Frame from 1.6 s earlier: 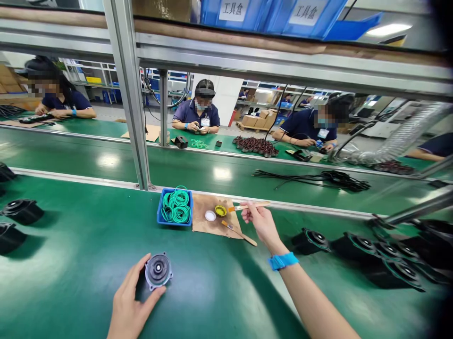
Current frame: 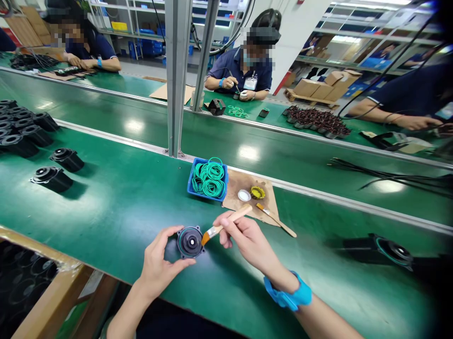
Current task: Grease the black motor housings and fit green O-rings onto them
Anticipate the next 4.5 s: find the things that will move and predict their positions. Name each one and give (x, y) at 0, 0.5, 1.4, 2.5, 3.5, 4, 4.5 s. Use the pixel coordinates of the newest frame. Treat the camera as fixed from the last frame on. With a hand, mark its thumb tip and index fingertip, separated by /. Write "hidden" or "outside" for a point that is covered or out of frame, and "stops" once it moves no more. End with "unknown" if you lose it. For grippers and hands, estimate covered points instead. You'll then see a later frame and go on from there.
wide wooden-handled brush: (226, 222) (222, 226) (230, 238) (247, 235) (294, 213) (318, 202) (268, 177)
black motor housing: (190, 242) (194, 250) (200, 250) (198, 246) hidden hidden (357, 236)
black motor housing: (52, 179) (52, 179) (52, 179) (52, 179) (52, 179) (54, 181) (187, 232)
left hand: (193, 256)/(181, 229) (197, 266)/(189, 235) (207, 262)/(199, 241) (207, 266)/(192, 237) (165, 246)/(171, 227) (78, 181)/(52, 169) (186, 244)/(184, 217)
right hand: (219, 218)/(214, 228) (215, 225)/(217, 251) (218, 237)/(216, 253) (223, 246)/(231, 246) unknown

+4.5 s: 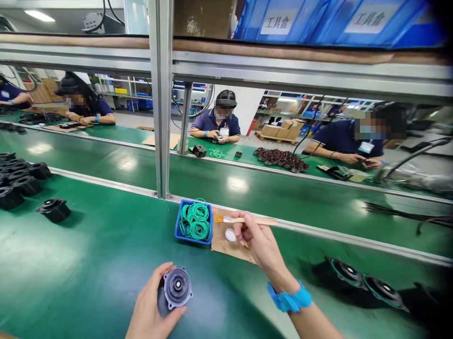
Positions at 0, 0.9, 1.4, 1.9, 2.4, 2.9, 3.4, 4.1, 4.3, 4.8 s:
wide wooden-handled brush: (244, 220) (265, 226) (265, 255) (260, 245) (236, 270) (262, 254) (261, 257) (238, 259) (221, 283) (217, 296)
black motor housing: (177, 287) (184, 292) (185, 292) (185, 292) (186, 294) (184, 290) (184, 290) (185, 289) (186, 293) (188, 293)
green O-ring: hidden hidden hidden hidden hidden hidden (191, 209) (187, 286) (187, 291) (188, 295)
left hand: (177, 304)/(174, 267) (184, 305)/(176, 273) (187, 306)/(177, 274) (185, 309)/(175, 271) (183, 296)/(173, 261) (191, 226)/(191, 218) (192, 212)/(191, 208) (189, 299)/(188, 265) (191, 325)/(188, 276) (186, 312)/(181, 298)
right hand: (246, 213)/(230, 217) (260, 222)/(257, 234) (259, 249)/(252, 248) (264, 237)/(251, 242) (239, 255)/(233, 263) (266, 249)/(263, 250) (265, 251)/(261, 252) (253, 263)/(243, 270) (205, 314)/(209, 300) (197, 311)/(202, 313)

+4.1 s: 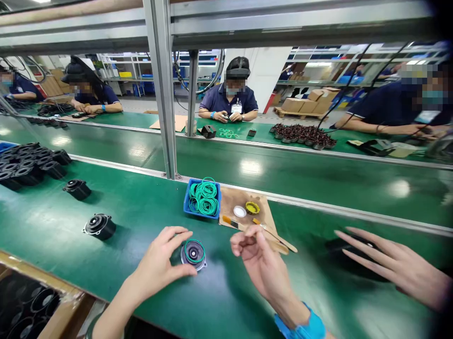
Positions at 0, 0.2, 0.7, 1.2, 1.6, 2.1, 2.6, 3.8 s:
wide wooden-handled brush: (242, 228) (224, 248) (222, 259) (221, 274) (253, 237) (235, 257) (235, 252) (231, 251)
black motor housing: (193, 254) (194, 257) (195, 257) (194, 257) (194, 257) (193, 264) (194, 267) (197, 271)
green O-ring: (194, 250) (193, 254) (194, 257) (193, 259) (193, 257) (193, 262) (194, 266) (201, 272)
left hand: (196, 260)/(194, 235) (197, 280)/(195, 243) (193, 270)/(188, 260) (186, 266)/(191, 267) (199, 272)/(188, 243) (199, 277)/(187, 249) (199, 278)/(189, 251) (191, 271)/(195, 258)
right hand: (256, 231)/(246, 237) (209, 271)/(213, 261) (203, 270)/(207, 271) (211, 282)/(205, 285) (252, 238)/(233, 221) (232, 242)/(225, 262) (230, 245)/(230, 278) (222, 246)/(217, 268)

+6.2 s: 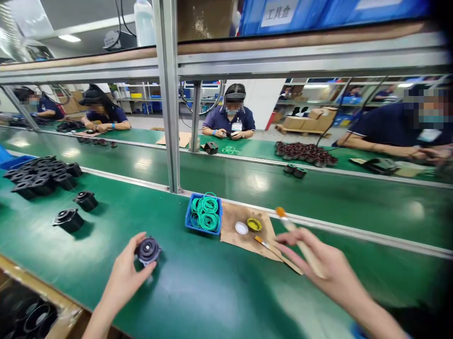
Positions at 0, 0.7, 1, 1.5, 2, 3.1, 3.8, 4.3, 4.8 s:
wide wooden-handled brush: (301, 243) (211, 204) (228, 204) (209, 258) (216, 290) (223, 271) (222, 262) (229, 268) (217, 286)
black motor housing: (148, 250) (186, 279) (186, 278) (185, 277) (188, 279) (188, 279) (191, 288) (197, 295) (198, 294)
green O-ring: hidden hidden (215, 205) (192, 284) (194, 287) (192, 283) (195, 292) (203, 301) (205, 300)
left hand: (150, 258)/(145, 235) (185, 295)/(183, 262) (187, 295)/(181, 262) (189, 298)/(184, 268) (180, 294)/(187, 296) (196, 299)/(181, 266) (198, 313)/(186, 271) (203, 315)/(190, 280) (207, 309)/(195, 280)
right hand: (275, 241)/(286, 246) (209, 209)/(208, 211) (217, 208)/(221, 215) (192, 268)/(205, 267) (203, 296)/(206, 305) (221, 261)/(216, 283) (216, 258)/(215, 283) (220, 263)/(218, 287) (207, 281)/(206, 298)

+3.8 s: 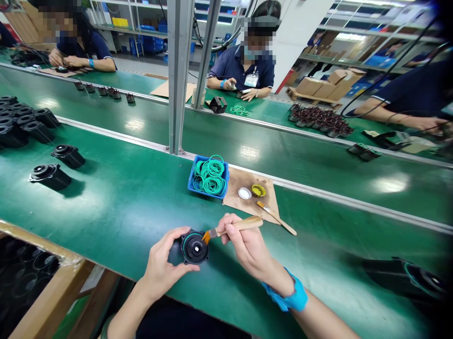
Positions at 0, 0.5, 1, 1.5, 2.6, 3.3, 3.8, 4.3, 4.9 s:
wide wooden-handled brush: (232, 228) (245, 236) (231, 253) (227, 285) (380, 192) (274, 178) (224, 172) (221, 164) (241, 156)
black motor housing: (194, 247) (200, 252) (201, 251) (199, 243) (334, 211) (345, 217) (355, 221) stops
black motor housing: (68, 155) (68, 155) (68, 155) (68, 155) (68, 155) (68, 155) (122, 181) (158, 196) (158, 196)
black motor housing: (50, 176) (50, 176) (50, 176) (50, 176) (50, 176) (50, 176) (113, 208) (151, 243) (189, 238)
black motor housing: hidden hidden hidden (23, 171) hidden hidden hidden (136, 215) (140, 213)
green O-ring: (195, 247) (201, 253) (204, 252) (201, 242) hidden hidden (367, 219) stops
left hand: (201, 267)/(189, 232) (206, 269)/(194, 241) (210, 264)/(199, 241) (205, 253)/(196, 233) (199, 263)/(204, 243) unknown
right hand: (228, 225)/(222, 246) (235, 231)/(228, 251) (220, 250)/(216, 263) (217, 277)/(214, 292) (355, 182)/(355, 180) unknown

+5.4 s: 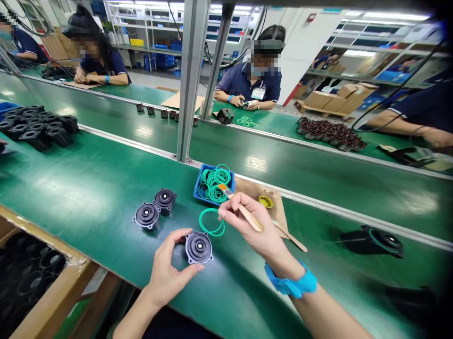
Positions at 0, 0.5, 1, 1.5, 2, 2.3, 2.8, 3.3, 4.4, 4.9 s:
wide wooden-handled brush: (240, 207) (242, 170) (255, 171) (226, 228) (225, 247) (229, 267) (217, 273) (282, 257) (242, 238) (241, 247)
black motor housing: (199, 248) (199, 248) (199, 248) (200, 248) (199, 250) (200, 249) (199, 247) (199, 248) (198, 250) (202, 260)
green O-ring: (211, 222) (221, 174) (223, 173) (201, 246) (199, 249) (200, 251) (199, 248) (199, 248) (198, 250) (204, 260)
left hand: (198, 261)/(189, 232) (195, 225)/(201, 216) (212, 184)/(212, 190) (202, 242)/(193, 221) (201, 264)/(192, 242) (192, 256)/(195, 261) (190, 259)/(195, 268) (178, 245)/(168, 233) (205, 265)/(191, 236) (208, 272)/(199, 243)
right hand: (220, 209)/(234, 210) (225, 172)/(236, 174) (237, 171)/(248, 175) (208, 234)/(221, 235) (205, 268)/(218, 259) (212, 263)/(213, 271) (217, 274)/(213, 286) (267, 251)/(254, 248) (232, 233)/(229, 253) (229, 245)/(224, 263)

